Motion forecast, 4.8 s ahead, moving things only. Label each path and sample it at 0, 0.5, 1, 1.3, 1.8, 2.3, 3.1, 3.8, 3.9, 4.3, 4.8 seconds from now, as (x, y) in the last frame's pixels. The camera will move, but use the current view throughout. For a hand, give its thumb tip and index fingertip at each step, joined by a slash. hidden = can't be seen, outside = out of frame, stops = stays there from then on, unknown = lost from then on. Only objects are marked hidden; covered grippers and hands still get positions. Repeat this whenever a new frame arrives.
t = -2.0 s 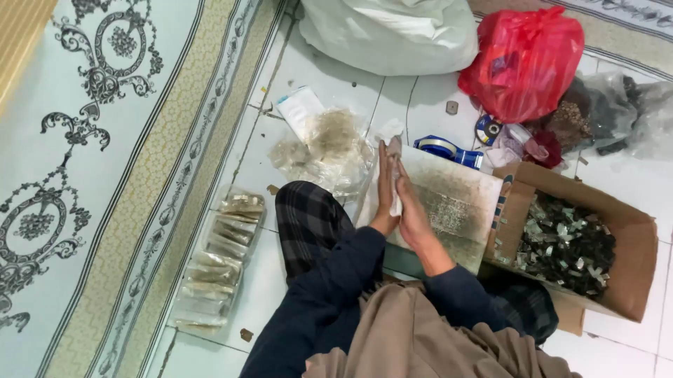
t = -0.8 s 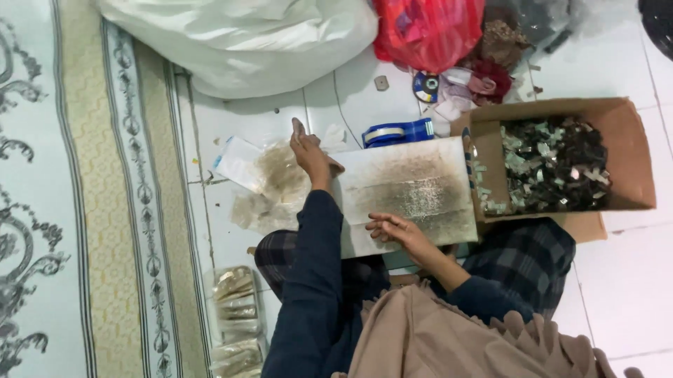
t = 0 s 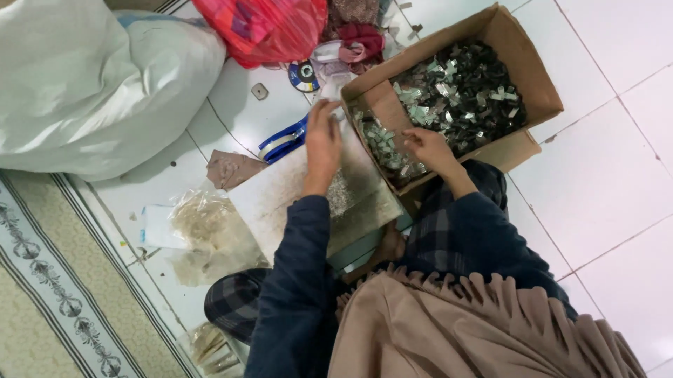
bunch of small metal plates: hidden hidden hidden (386, 158) (379, 169) (374, 170) (297, 201) (284, 208) stops
left hand: (334, 118)/(339, 100) (382, 170)/(378, 164) (379, 160)/(381, 162) (384, 158)/(380, 153) (370, 163)/(370, 157) (366, 166)/(365, 157) (279, 204)/(282, 189) (378, 168)/(379, 167) (377, 171)/(375, 170) (376, 172)/(374, 173) (371, 152)/(373, 145)
right hand: (405, 145)/(403, 132) (400, 168)/(400, 169) (400, 159)/(399, 162) (396, 156)/(393, 151) (397, 164)/(388, 154) (390, 167)/(378, 154) (312, 198)/(289, 193) (394, 159)/(388, 157) (392, 161)/(389, 163) (391, 166)/(389, 170) (385, 154)/(382, 147)

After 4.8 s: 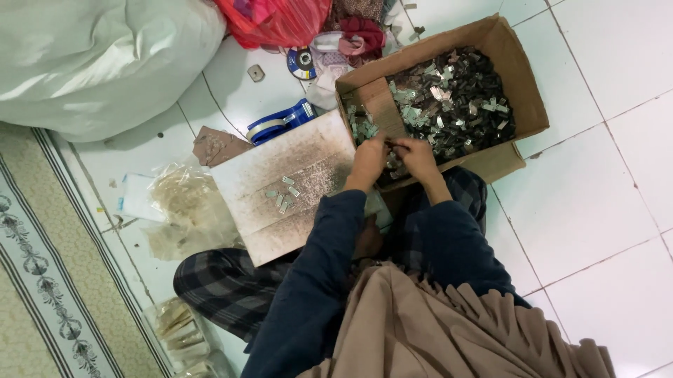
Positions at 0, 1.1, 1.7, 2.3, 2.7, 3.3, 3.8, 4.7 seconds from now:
bunch of small metal plates: (391, 147) (384, 155) (379, 155) (307, 180) hidden hidden hidden hidden
left hand: (382, 148)/(384, 141) (374, 151)/(373, 136) (370, 154)/(370, 140) (296, 182)/(300, 168) (317, 176)/(318, 156) (379, 155)/(381, 158) (379, 160)/(379, 165) (381, 139)/(385, 127)
right hand: (395, 151)/(393, 144) (394, 153)/(397, 145) (386, 159)/(385, 145) (316, 176)/(310, 168) (336, 159)/(328, 153) (384, 142)/(385, 149) (389, 153)/(387, 162) (393, 141)/(393, 122)

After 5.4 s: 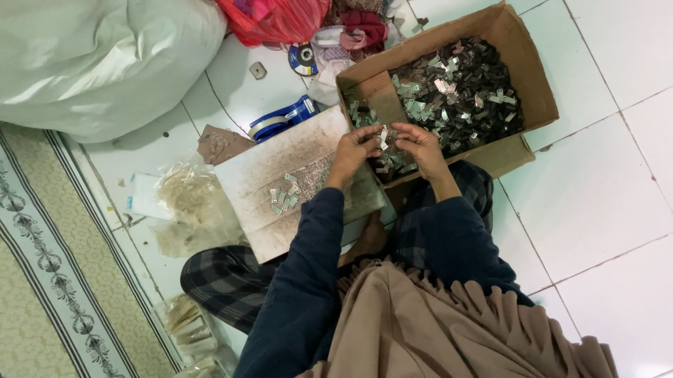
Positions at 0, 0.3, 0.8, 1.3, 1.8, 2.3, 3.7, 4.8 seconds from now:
bunch of small metal plates: (385, 138) (387, 142) (390, 142) (352, 151) (289, 174) hidden hidden hidden
left hand: (380, 140)/(380, 127) (382, 143)/(382, 131) (384, 146)/(387, 136) (343, 154)/(347, 144) (273, 179)/(280, 165) (380, 157)/(380, 158) (373, 149)/(375, 148) (367, 149)/(374, 135)
right hand: (394, 146)/(393, 125) (393, 149)/(393, 127) (397, 145)/(394, 131) (359, 147)/(353, 136) (312, 169)/(298, 160) (395, 153)/(394, 147) (394, 141)/(391, 151) (379, 136)/(379, 130)

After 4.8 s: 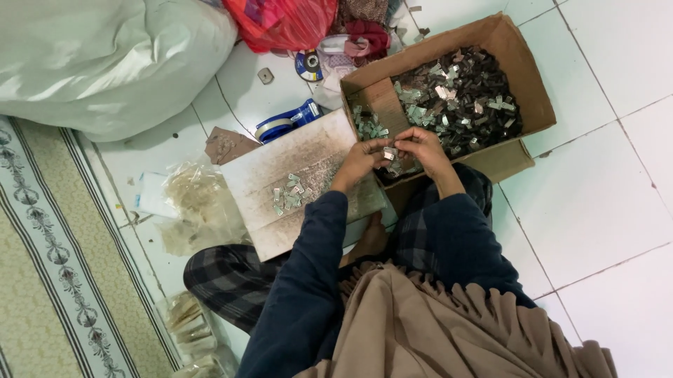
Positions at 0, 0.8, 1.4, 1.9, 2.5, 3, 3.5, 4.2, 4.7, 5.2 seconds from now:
bunch of small metal plates: (389, 151) (291, 182) hidden hidden hidden hidden hidden hidden hidden hidden
small clear plastic bag: hidden hidden hidden hidden hidden (183, 224) (197, 232) (268, 214) (268, 216) (227, 254)
small clear plastic bag: hidden hidden hidden hidden hidden hidden (156, 260) (185, 248) (190, 250) (166, 241)
left hand: (384, 155)/(391, 141) (280, 203)/(289, 184) (247, 219)/(239, 206) (252, 207)/(255, 211) (249, 207)/(250, 211) (173, 226)/(183, 225) (150, 254)/(160, 250) (162, 251)/(167, 248) (175, 256)/(179, 256) (217, 244)/(216, 246)
right hand: (396, 143)/(396, 137) (298, 180)/(302, 175) (245, 228)/(242, 225) (255, 226)/(253, 225) (257, 227)/(254, 225) (255, 229)/(254, 228) (236, 199)/(232, 188) (286, 204)/(276, 174) (281, 199)/(274, 166) (226, 251)/(230, 235)

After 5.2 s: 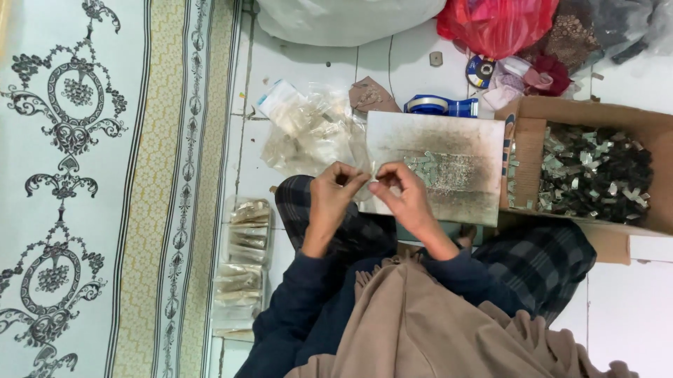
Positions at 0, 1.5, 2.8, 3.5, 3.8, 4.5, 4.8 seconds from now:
small clear plastic bag: (365, 189) (407, 155) (390, 158) (354, 142) (408, 162) (415, 164) (417, 146)
left hand: (365, 176)/(357, 177) (394, 150)/(400, 141) (379, 146)/(383, 143) (336, 125)/(340, 115) (393, 154)/(397, 148) (403, 153)/(406, 149) (399, 131)/(404, 123)
right hand: (366, 186)/(377, 175) (410, 172)/(405, 169) (395, 151)/(393, 142) (391, 178)/(397, 172) (418, 170)/(430, 158) (418, 159)/(424, 152) (441, 143)/(444, 133)

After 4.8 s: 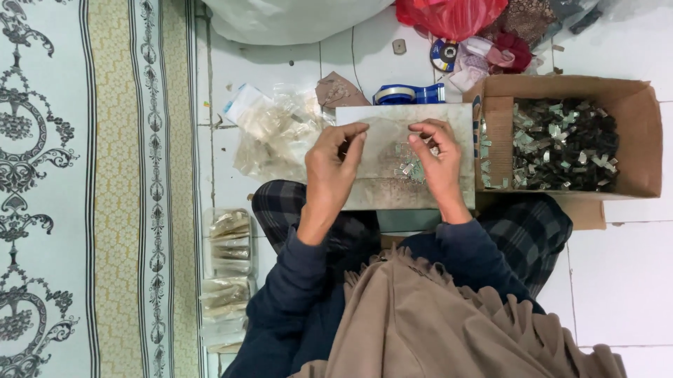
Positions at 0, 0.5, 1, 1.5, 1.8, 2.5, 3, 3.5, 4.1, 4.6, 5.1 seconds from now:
small clear plastic bag: (383, 145) (370, 137) (394, 149) (401, 149) (395, 133) (396, 152) (407, 148) (407, 143) (401, 145) (413, 149) (399, 139)
left hand: (359, 134)/(364, 125) (375, 148)/(378, 141) (376, 144)/(382, 136) (388, 140)/(392, 133) (365, 130)/(372, 122) (382, 150)/(389, 143) (388, 143)/(394, 135) (383, 141)/(389, 133) (386, 140)/(389, 132) (395, 146)/(401, 137) (372, 131)/(378, 121)
right hand: (409, 138)/(410, 127) (405, 175)/(415, 159) (418, 171)/(419, 155) (406, 136)/(408, 120) (431, 114)/(426, 104) (405, 177)/(403, 172) (424, 153)/(427, 142) (432, 131)/(430, 121) (411, 177)/(416, 165) (449, 143)/(444, 137) (432, 138)/(430, 130)

